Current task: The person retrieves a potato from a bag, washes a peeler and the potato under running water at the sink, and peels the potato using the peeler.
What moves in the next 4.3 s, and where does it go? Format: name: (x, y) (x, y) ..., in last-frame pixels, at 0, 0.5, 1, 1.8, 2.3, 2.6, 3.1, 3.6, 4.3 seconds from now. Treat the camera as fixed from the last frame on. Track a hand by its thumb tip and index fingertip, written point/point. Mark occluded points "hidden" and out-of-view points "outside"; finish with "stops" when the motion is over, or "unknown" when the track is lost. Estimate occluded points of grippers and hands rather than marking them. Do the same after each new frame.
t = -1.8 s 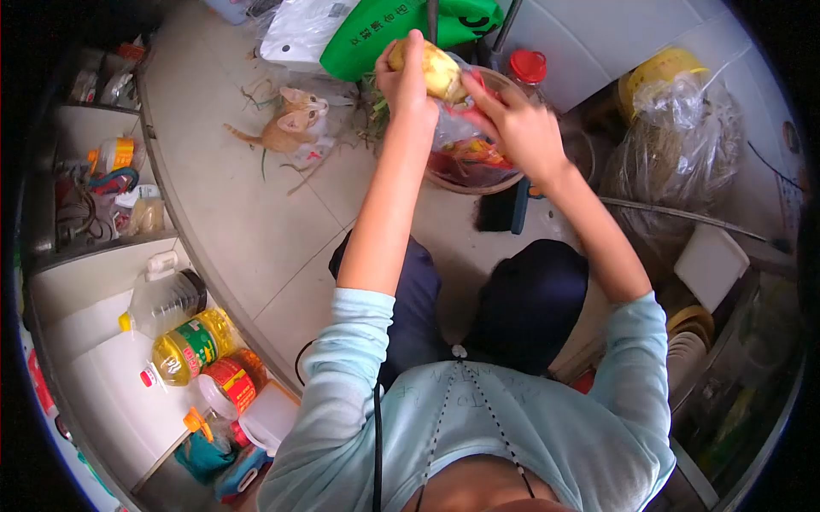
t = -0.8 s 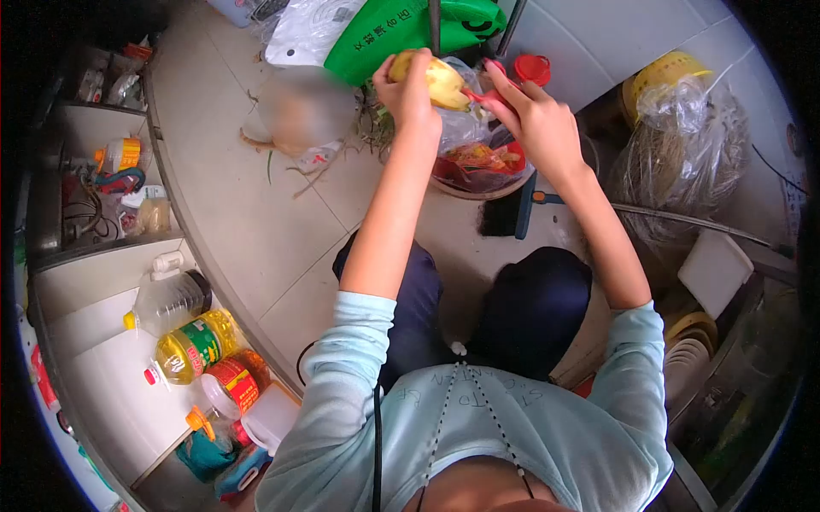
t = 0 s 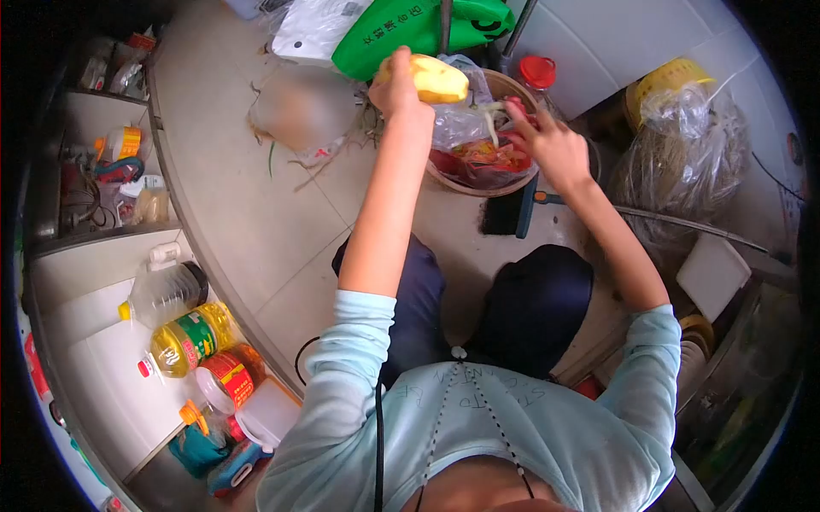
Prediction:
yellow potato: (430, 79) (441, 83) (441, 72) (461, 75) (446, 66) (451, 75) (434, 61) (449, 71) (462, 73)
red vegetable peeler: (510, 122) (509, 76) (472, 98) (476, 71) (511, 89) (468, 71) (519, 130) (471, 75) (471, 61)
left hand: (406, 49)/(394, 57) (396, 49)/(438, 55) (407, 36)/(439, 42) (442, 37)/(451, 42) (418, 34)/(420, 38) (436, 37)/(437, 41) (390, 33)/(413, 36) (421, 32)/(438, 40) (433, 31)/(450, 40)
right hand: (521, 138)/(510, 107) (513, 90)/(522, 63) (480, 112)/(490, 78) (479, 86)/(490, 52) (514, 99)/(523, 74) (475, 87)/(481, 52) (519, 135)/(529, 114) (478, 88)/(481, 62) (483, 74)/(488, 50)

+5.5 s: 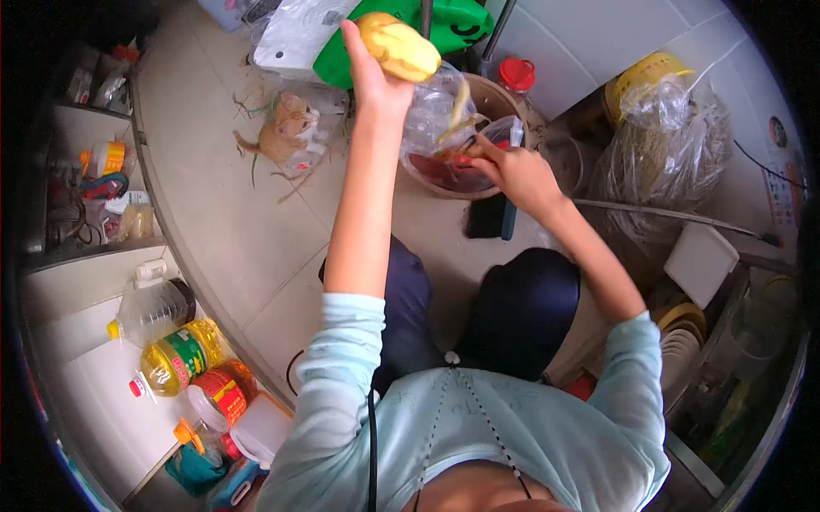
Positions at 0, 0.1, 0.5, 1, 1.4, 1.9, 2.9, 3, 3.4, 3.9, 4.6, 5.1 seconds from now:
yellow potato: (398, 47) (398, 55) (423, 75) (415, 72) (455, 82) (468, 74) (429, 66) (433, 68) (419, 64) (436, 67) (419, 69) (428, 59)
red vegetable peeler: (473, 151) (490, 134) (471, 80) (484, 118) (500, 77) (507, 69) (494, 81) (481, 78) (488, 117) (491, 73) (502, 109) (466, 88)
left hand: (346, 27)/(384, 22) (344, 35)/(376, 29) (381, 47)/(413, 47) (367, 52)/(399, 52) (427, 51)/(430, 58) (436, 44)/(446, 44) (386, 37)/(410, 39) (396, 39)/(417, 41) (379, 41)/(401, 41) (398, 45)/(427, 42) (373, 46)/(410, 42) (391, 37)/(421, 31)
right hand: (478, 162)/(480, 136) (493, 141)/(501, 115) (476, 96)/(485, 61) (488, 131)/(496, 101) (504, 93)/(506, 60) (504, 84)/(501, 74) (503, 100)/(510, 70) (488, 95)/(492, 57) (491, 129)/(492, 99) (498, 88)/(504, 61) (507, 119)/(512, 91) (472, 111)/(471, 77)

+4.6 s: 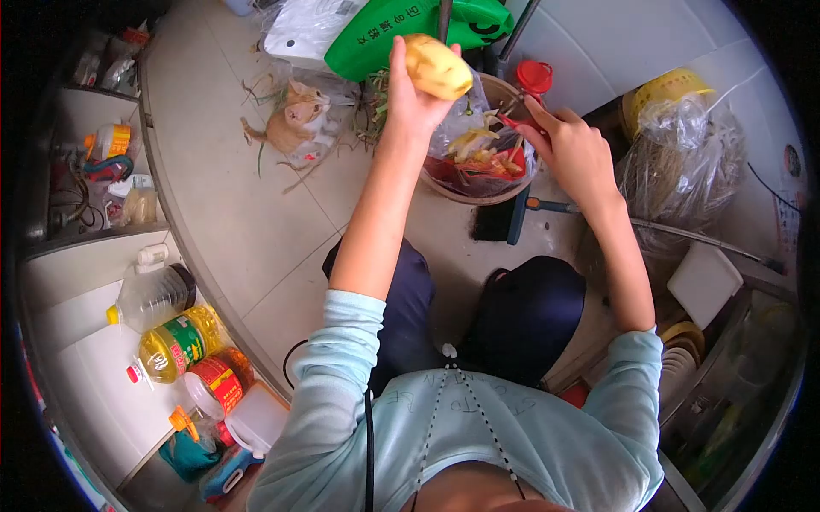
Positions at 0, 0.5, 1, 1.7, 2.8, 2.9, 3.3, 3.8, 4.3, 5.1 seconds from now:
yellow potato: (436, 68) (446, 59) (442, 70) (441, 71) (426, 62) (431, 55) (469, 67) (494, 94) (505, 67) (473, 70)
red vegetable peeler: (520, 118) (485, 93) (496, 90) (463, 86) (517, 125) (541, 118) (537, 88) (547, 61) (546, 92) (499, 78)
left hand: (389, 41)/(427, 39) (408, 33)/(440, 28) (420, 42)/(436, 46) (415, 49)/(448, 53) (399, 42)/(434, 45) (397, 29)/(436, 34) (441, 44)/(483, 45) (464, 54)/(516, 78) (513, 64)/(509, 57) (456, 35)/(472, 37)
right hand: (525, 128)/(532, 100) (489, 117)/(491, 81) (503, 114)/(508, 78) (474, 108)/(470, 64) (524, 135)/(526, 104) (545, 135)/(554, 104) (524, 102)/(555, 55) (537, 81)/(518, 53) (546, 74)/(524, 84) (509, 102)/(514, 66)

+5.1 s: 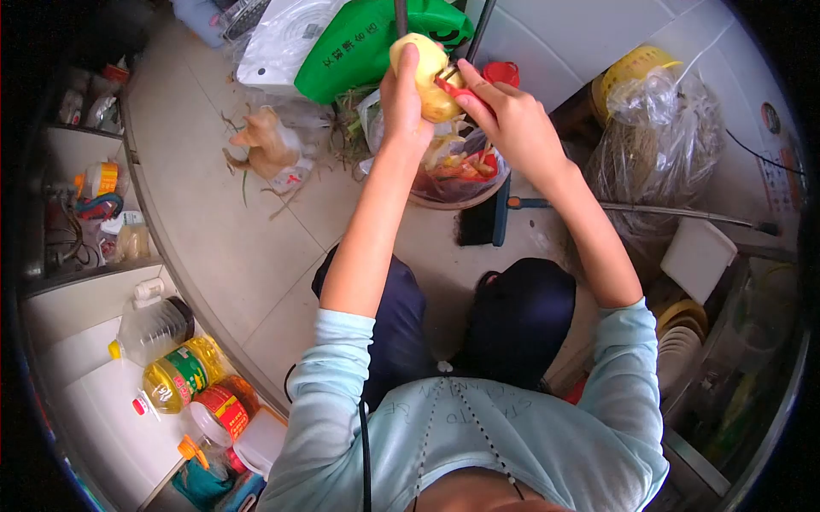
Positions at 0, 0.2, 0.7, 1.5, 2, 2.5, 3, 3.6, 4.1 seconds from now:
yellow potato: (429, 78) (398, 61) (411, 77) (401, 77) (409, 84) (406, 76) (409, 83) (410, 75) (405, 79)
red vegetable peeler: (452, 82) (475, 150) (446, 66) (472, 105) (449, 119) (481, 85) (446, 103) (435, 75) (446, 122)
left hand: (407, 47)/(425, 46) (355, 42)/(389, 35) (382, 43)/(407, 42) (352, 54)/(391, 49) (382, 54)/(396, 60) (377, 45)/(390, 46) (385, 51)/(392, 53) (386, 44)/(396, 42) (375, 49)/(381, 52)
right hand: (465, 104)/(466, 68) (477, 155)/(483, 126) (450, 78)/(458, 47) (472, 119)/(482, 86) (450, 140)/(453, 97) (479, 102)/(490, 59) (449, 118)/(453, 80) (441, 90)/(451, 46) (447, 144)/(456, 106)

